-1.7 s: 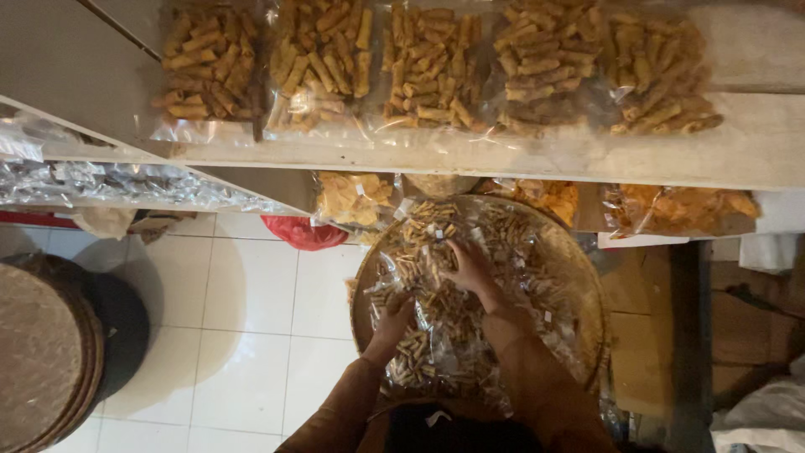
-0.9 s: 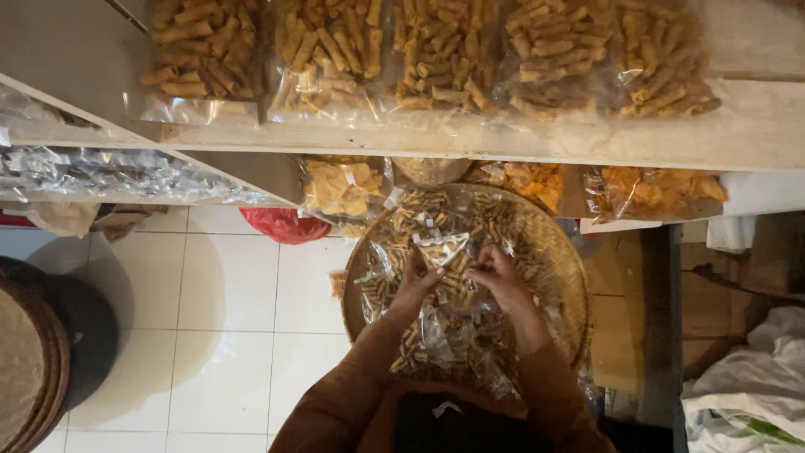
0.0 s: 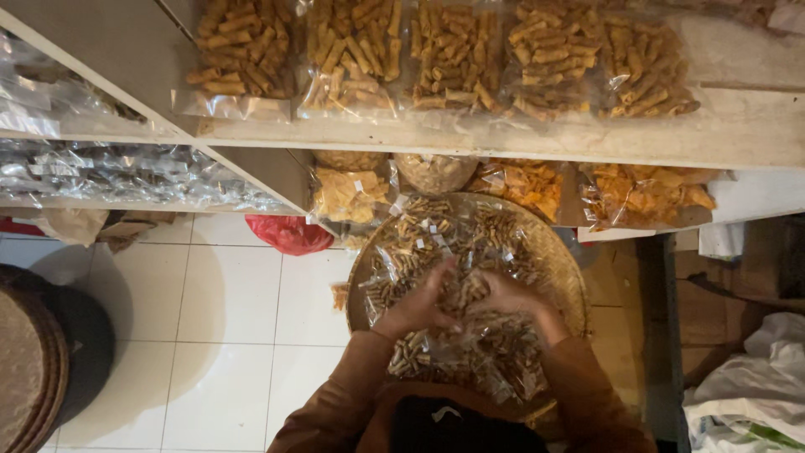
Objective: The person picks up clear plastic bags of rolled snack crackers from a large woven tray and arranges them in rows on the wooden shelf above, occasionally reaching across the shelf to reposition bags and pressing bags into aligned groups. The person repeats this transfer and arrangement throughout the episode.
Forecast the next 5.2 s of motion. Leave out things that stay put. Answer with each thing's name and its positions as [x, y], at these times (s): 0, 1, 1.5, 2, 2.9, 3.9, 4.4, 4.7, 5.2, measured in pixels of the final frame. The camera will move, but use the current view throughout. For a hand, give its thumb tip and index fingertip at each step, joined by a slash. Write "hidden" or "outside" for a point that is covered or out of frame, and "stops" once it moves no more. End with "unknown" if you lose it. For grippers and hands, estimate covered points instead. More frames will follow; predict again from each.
clear bag of rolled crackers: hidden hidden [440, 283] [500, 298] [467, 298] [720, 53] [727, 88] stops
clear bag of rolled crackers: [463, 292] [382, 271] [380, 293] [421, 286] hidden hidden hidden hidden hidden
clear bag of rolled crackers: hidden hidden hidden hidden hidden hidden hidden [486, 283] [469, 270]
left hand: [458, 325]/[453, 258] [358, 258]/[368, 259] [375, 282]/[377, 273] [404, 260]/[407, 261] [460, 283]/[444, 271] [402, 289]/[410, 286] [395, 309]/[391, 290] [397, 316]/[366, 294] [436, 306]/[416, 274]
right hand: [468, 314]/[465, 284] [475, 269]/[482, 265] [433, 291]/[448, 261] [508, 286]/[486, 262] [479, 299]/[486, 266] [744, 49]/[787, 22] [483, 288]/[489, 275] [475, 286]/[508, 267] [471, 275]/[482, 249]

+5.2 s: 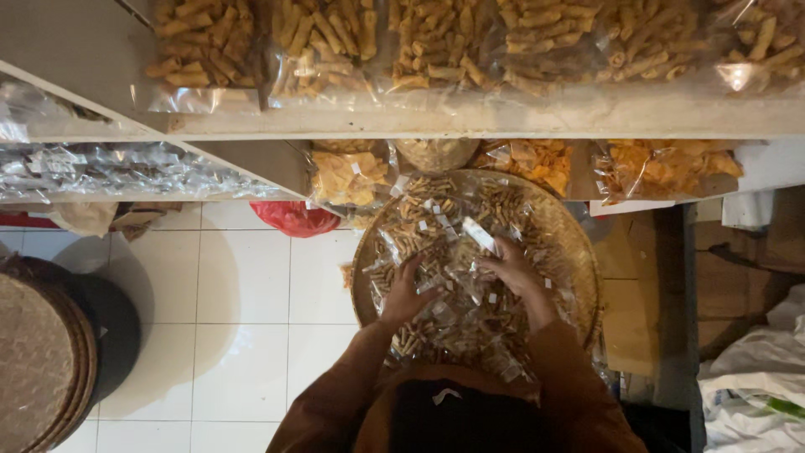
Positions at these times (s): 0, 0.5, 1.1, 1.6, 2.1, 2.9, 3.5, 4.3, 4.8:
clear bag of rolled crackers: hidden hidden hidden [416, 327] [464, 267] [506, 275] [448, 268] [458, 255] [586, 242]
clear bag of rolled crackers: [472, 252] [461, 246] [407, 253] [354, 251] [402, 254] [386, 269] hidden hidden hidden
left hand: [438, 290]/[418, 258] [456, 277]/[451, 272] [397, 252]/[396, 249] [347, 251]/[351, 248] [407, 266]/[413, 267] [382, 257]/[392, 255] [417, 265]/[432, 266] [456, 268]/[443, 255] [550, 249]/[535, 218]
right hand: [474, 257]/[485, 230] [466, 277]/[463, 261] [443, 266]/[444, 256] [410, 332]/[403, 313] [479, 256]/[480, 244] [503, 277]/[510, 258] [478, 282]/[475, 266] [488, 272]/[489, 269] [608, 277]/[635, 268]

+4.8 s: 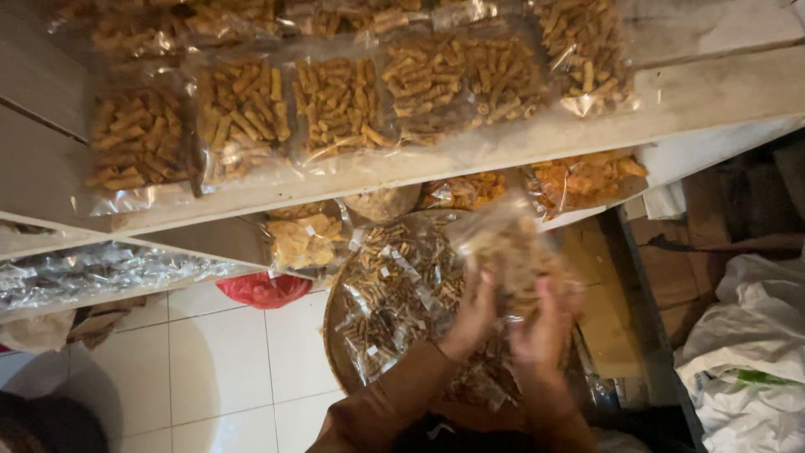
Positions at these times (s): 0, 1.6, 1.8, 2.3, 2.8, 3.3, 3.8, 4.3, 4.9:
clear bag of rolled crackers: hidden [407, 367] [411, 367] [401, 293] [450, 281] [388, 293] [363, 284] [312, 299] [290, 333]
left hand: [487, 270]/[472, 245] [368, 339]/[357, 332] [371, 340]/[355, 335] [412, 313]/[411, 306] [358, 316]/[379, 298] [394, 304]/[388, 296] [356, 298]/[379, 279] [314, 303]/[308, 292] [290, 337]/[291, 330]
right hand: [540, 285]/[562, 272] [451, 334]/[463, 321] [438, 366]/[452, 352] [444, 291]/[437, 276] [462, 291]/[454, 275] [426, 302]/[427, 290] [369, 299]/[372, 254] [366, 261]/[364, 253] [371, 329]/[374, 317]

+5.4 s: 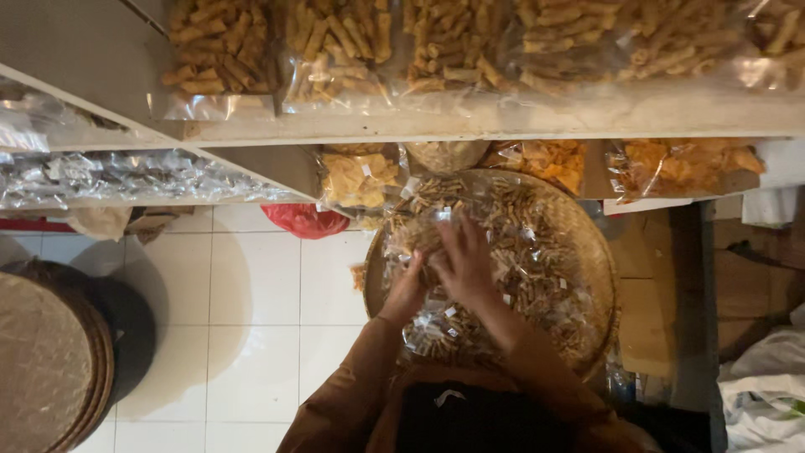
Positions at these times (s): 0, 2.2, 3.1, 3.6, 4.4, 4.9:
clear bag of rolled crackers: [421, 239] outside stops
clear bag of rolled crackers: hidden hidden [454, 303] [454, 271] [475, 253] [467, 259]
left hand: [414, 251]/[426, 246] [434, 288]/[432, 279] [454, 313]/[450, 305] [431, 258]/[436, 253] [416, 257]/[449, 255] [474, 284]/[475, 279]
right hand: [433, 257]/[447, 221] outside [464, 323]/[478, 306] [473, 293]/[479, 263] [500, 280]/[497, 263] [483, 279]/[487, 263]

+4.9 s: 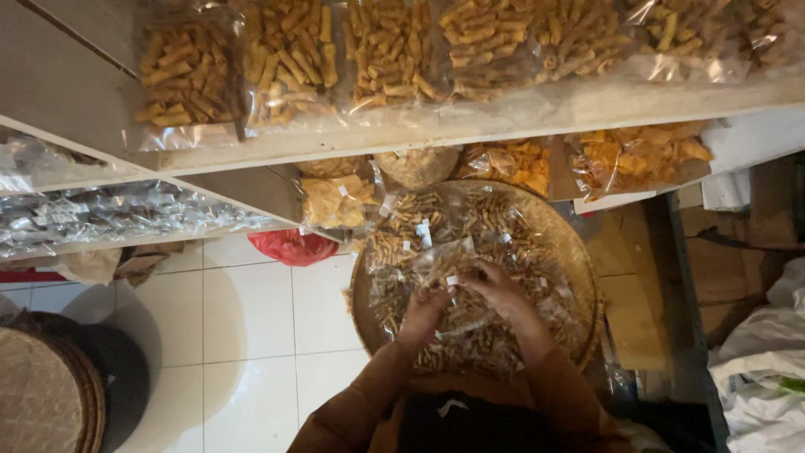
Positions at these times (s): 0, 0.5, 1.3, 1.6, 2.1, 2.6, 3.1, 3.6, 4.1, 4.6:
clear bag of rolled crackers: hidden hidden [422, 326] [441, 321] [452, 286] [454, 274] [456, 279] [548, 250] outside outside
clear bag of rolled crackers: [447, 267] [450, 282] [396, 268] [385, 271] [395, 250] stops
left hand: [453, 288]/[454, 284] [442, 289]/[435, 280] [388, 295]/[373, 274] [392, 294]/[384, 275] [425, 296]/[416, 282] [437, 309]/[438, 287] [455, 293]/[457, 283] [540, 281]/[527, 258] [454, 290]/[454, 279] [412, 295]/[405, 283]
right hand: [459, 282]/[463, 267] [474, 256]/[472, 258] [427, 343]/[438, 290] [446, 324]/[434, 304] [459, 298]/[451, 276] [463, 284]/[474, 255] [490, 283]/[503, 255] [577, 280]/[581, 267] outside outside

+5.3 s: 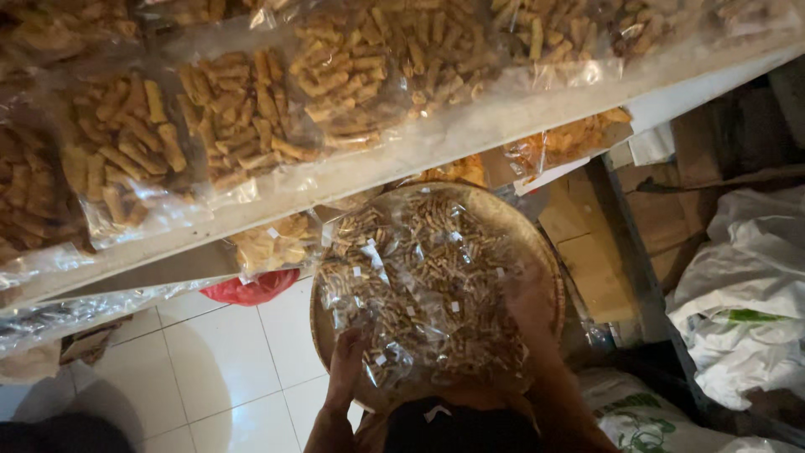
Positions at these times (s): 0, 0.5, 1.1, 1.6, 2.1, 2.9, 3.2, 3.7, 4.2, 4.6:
clear bag of rolled crackers: [491, 277] [497, 309] [441, 296] [435, 288] [472, 290] [470, 303] [463, 295] [416, 325] [425, 324] [592, 244]
left hand: [365, 335]/[362, 327] [392, 338]/[389, 333] [447, 318]/[450, 311] [380, 303]/[403, 291] [387, 337]/[396, 323] [382, 336]/[391, 321] [380, 329]/[394, 320] [377, 310]/[404, 301] [419, 345]/[423, 316] [417, 321]/[428, 304]
right hand: [510, 275]/[526, 257] [499, 325]/[522, 276] [463, 285]/[482, 256] [442, 303]/[448, 283] [456, 291]/[468, 268] [472, 293]/[471, 275] [481, 279]/[475, 271] [407, 296]/[421, 279] [434, 325]/[443, 296] [617, 245]/[615, 214]

